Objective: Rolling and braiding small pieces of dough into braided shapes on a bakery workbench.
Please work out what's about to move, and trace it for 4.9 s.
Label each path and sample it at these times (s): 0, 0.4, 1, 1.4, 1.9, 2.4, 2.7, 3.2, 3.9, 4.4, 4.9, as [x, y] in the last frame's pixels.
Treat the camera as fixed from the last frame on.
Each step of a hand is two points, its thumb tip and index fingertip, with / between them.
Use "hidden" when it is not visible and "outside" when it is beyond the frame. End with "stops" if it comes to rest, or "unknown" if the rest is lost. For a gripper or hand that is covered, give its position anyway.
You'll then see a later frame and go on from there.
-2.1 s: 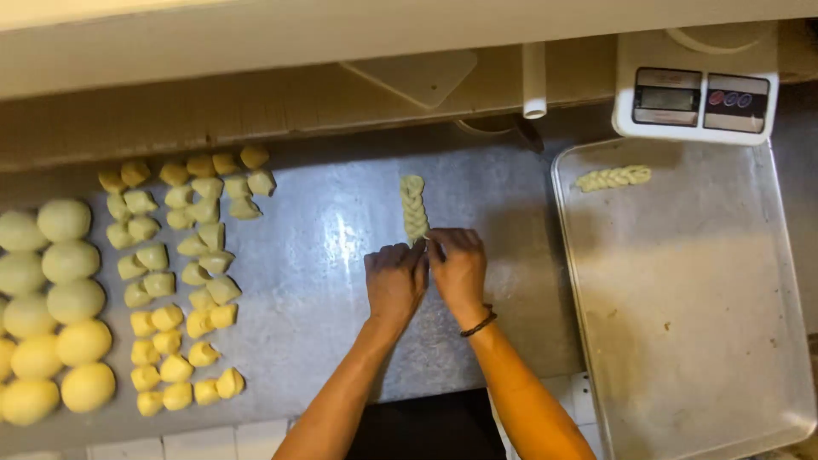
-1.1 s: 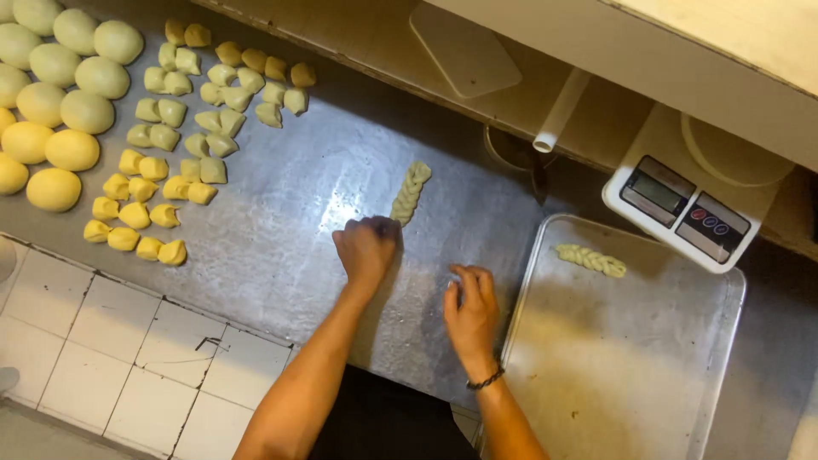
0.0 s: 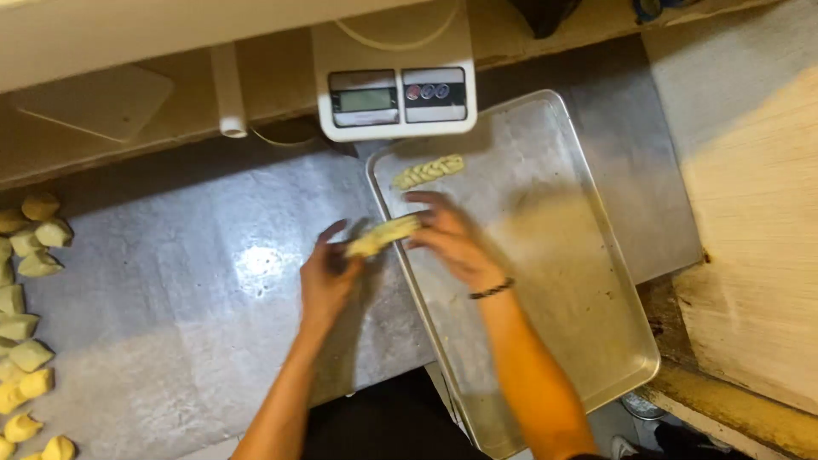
braided dough: [383, 235] [452, 217] [446, 225] stops
small dough piece: [36, 383] [36, 383] [36, 383] [36, 383] [103, 404] [168, 343] [199, 314] [215, 352] [232, 368] [207, 346] [123, 396]
left hand: [359, 260]/[341, 223] [425, 240]/[420, 210] [356, 298]/[358, 280] [93, 446]/[86, 430] outside/[107, 450] [120, 437]/[105, 415] [161, 397]/[140, 363] [151, 377]/[147, 363] [209, 395]/[184, 360] [116, 399]/[98, 372] outside
right hand: [410, 234]/[406, 194] [481, 222]/[473, 187] [486, 235]/[481, 207] [174, 376]/[157, 363] [109, 437]/[83, 418] [160, 402]/[184, 346] [147, 272]/[149, 239] [234, 353]/[224, 333] [193, 406]/[188, 361] [224, 335]/[219, 333] [94, 363]/[67, 364]

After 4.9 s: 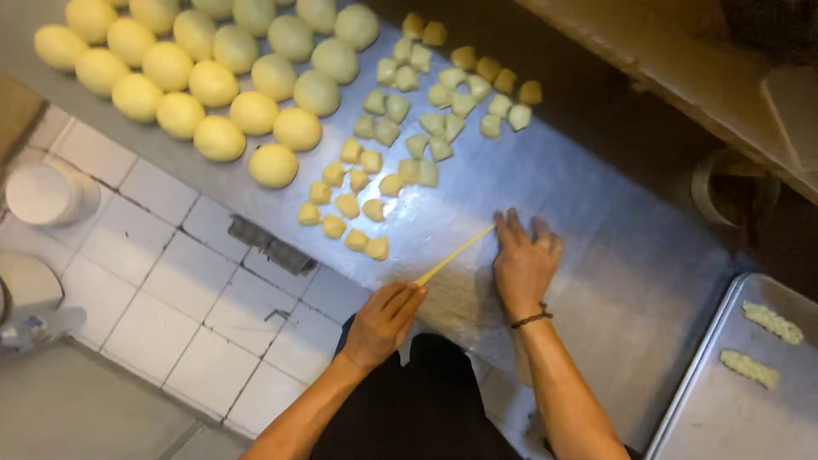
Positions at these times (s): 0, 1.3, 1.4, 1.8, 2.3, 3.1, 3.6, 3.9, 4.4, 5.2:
small dough piece: [377, 248] [567, 310] [570, 277] [566, 298] [552, 328] [528, 278] [512, 280] [525, 283] stops
small dough piece: [427, 174] [427, 174] [427, 174] [427, 174] [427, 174] [427, 174] [427, 174] [432, 181] [570, 360] [590, 311]
left hand: [415, 304]/[427, 287] [509, 338]/[517, 311] [537, 321]/[555, 289] [543, 291]/[547, 288] [549, 344]/[570, 313] [545, 340]/[537, 336] [502, 359]/[513, 334] [471, 343]/[475, 316] [496, 344]/[499, 316] [565, 327]/[583, 308]
right hand: [508, 230]/[493, 214] [544, 272]/[587, 249] [592, 226]/[636, 210] [611, 342]/[603, 317] [552, 341]/[579, 313] [545, 229]/[541, 231] [507, 200]/[501, 185] [450, 198]/[451, 156] [563, 384]/[582, 361] [606, 264]/[652, 248]

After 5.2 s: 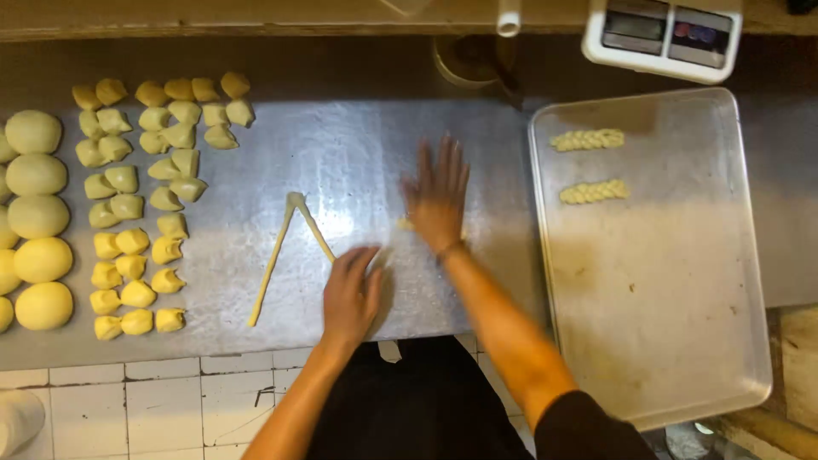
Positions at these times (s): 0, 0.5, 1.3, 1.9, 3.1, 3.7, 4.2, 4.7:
small dough piece: [432, 233] [446, 250] [455, 241] [300, 255] [303, 261] stops
small dough piece: [188, 189] [188, 189] [188, 189] [188, 189] [451, 248] [439, 225] [450, 244] [440, 230]
left hand: [376, 273]/[375, 248] [407, 259]/[407, 238] [399, 249]/[415, 216] [306, 321]/[288, 300] [330, 308]/[306, 284] [417, 247]/[428, 200] [437, 246]/[430, 209] [396, 234]/[414, 201]
right hand: [404, 186]/[423, 149] [487, 265]/[486, 245] [500, 252]/[503, 235] [294, 215]/[275, 197] [427, 242]/[451, 203] [447, 195]/[464, 149] [455, 248]/[460, 216] [474, 237]/[474, 213]

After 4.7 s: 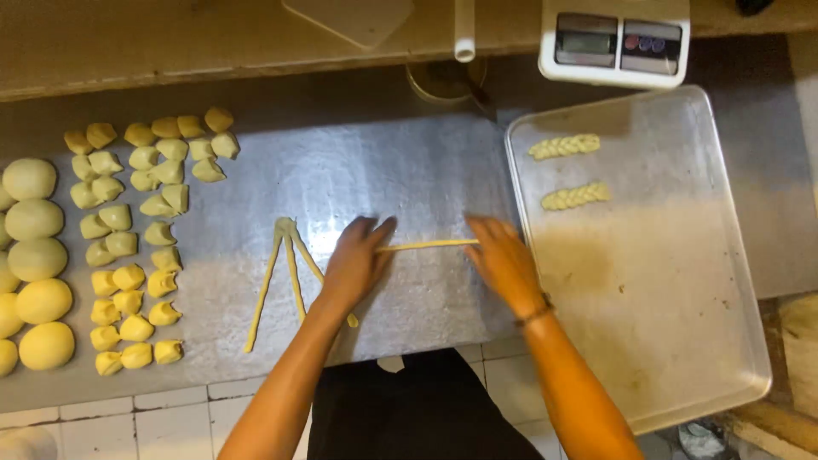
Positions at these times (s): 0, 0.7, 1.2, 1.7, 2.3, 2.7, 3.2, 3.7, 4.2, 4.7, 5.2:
small dough piece: [428, 244] [366, 216] stops
small dough piece: [176, 197] [176, 197] [172, 201] [440, 289] [434, 276] [437, 228] [444, 292] [438, 236] [420, 209] stops
small dough piece: [225, 144] [225, 144] [225, 144] [225, 144] [225, 144] [225, 144] [225, 144] [225, 144] [225, 144] [225, 144] [378, 223]
left hand: [385, 252]/[399, 219] [344, 284]/[341, 255] [154, 252]/[157, 238] [230, 249]/[198, 221] [376, 275]/[371, 251] [408, 244]/[419, 228] [447, 317]/[440, 277] [389, 263]/[397, 229] [446, 261]/[442, 240] [403, 306]/[401, 273] [364, 305]/[353, 277]
right hand: [460, 249]/[459, 226] [369, 175]/[358, 169] [178, 207]/[132, 188] [425, 298]/[421, 286] [397, 271]/[407, 229] [474, 246]/[461, 222] [441, 314]/[447, 271] [489, 236]/[487, 228] [394, 168]/[380, 164] [309, 144]/[295, 133] [379, 231]/[371, 210]

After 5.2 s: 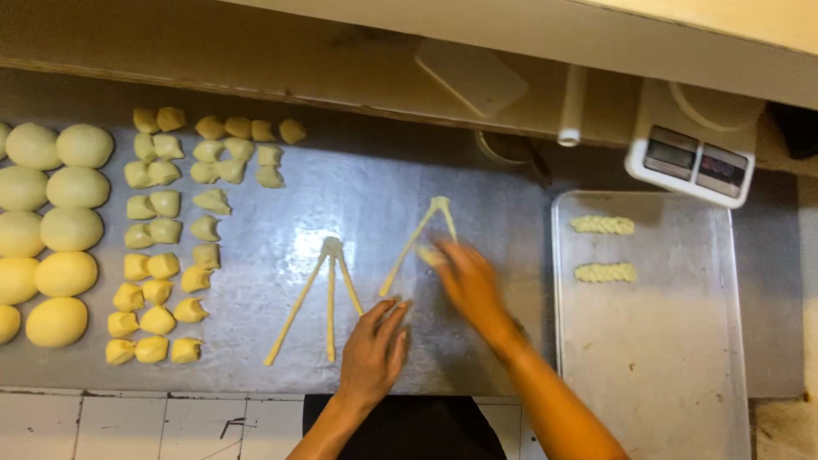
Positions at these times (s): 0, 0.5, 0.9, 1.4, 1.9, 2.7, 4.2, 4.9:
small dough piece: [351, 289] [351, 289] [351, 289] [351, 289] [351, 289] [351, 289] [355, 305] hidden
small dough piece: [431, 256] [484, 362] [484, 363] [487, 335] [471, 336] [463, 325] [434, 248] [434, 248]
left hand: [405, 333]/[404, 305] [441, 341]/[440, 314] [418, 341]/[415, 316] [449, 344]/[449, 320] [440, 353]/[442, 341] [412, 333]/[428, 298] [282, 363]/[264, 349] [283, 294]/[272, 282]
right hand: [434, 264]/[430, 243] [469, 396]/[489, 355] [449, 372]/[479, 328] [454, 317]/[480, 284] [515, 356]/[508, 343] [516, 337]/[519, 321] [372, 359]/[387, 350] [374, 285]/[375, 296]

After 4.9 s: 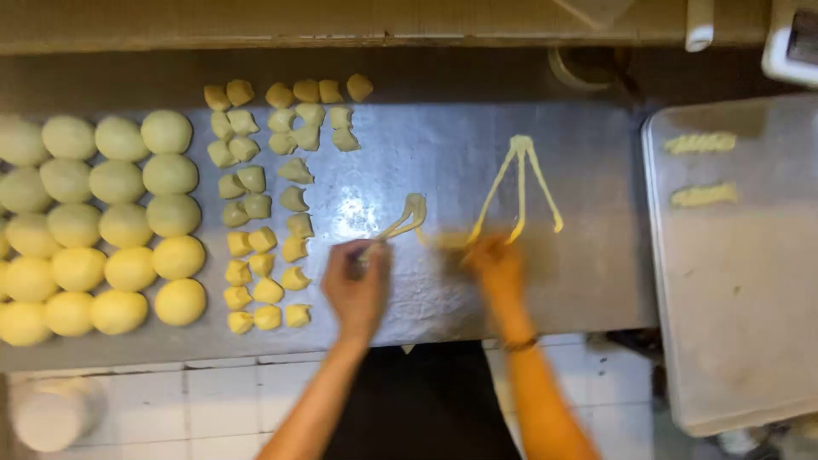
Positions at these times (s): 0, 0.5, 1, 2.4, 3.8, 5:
three-strand dough braid: [412, 220] [406, 225] [413, 226] [405, 234] [398, 241] [746, 256]
left hand: [388, 255]/[377, 244] [350, 234]/[342, 221] [387, 272]/[385, 247] [415, 301]/[414, 283] [390, 298]/[394, 278] [710, 270]/[729, 233]
right hand: [467, 238]/[467, 249] [382, 266]/[394, 241] [456, 247]/[458, 241] [417, 275]/[411, 266] [443, 246]/[425, 237] [757, 271]/[767, 232]

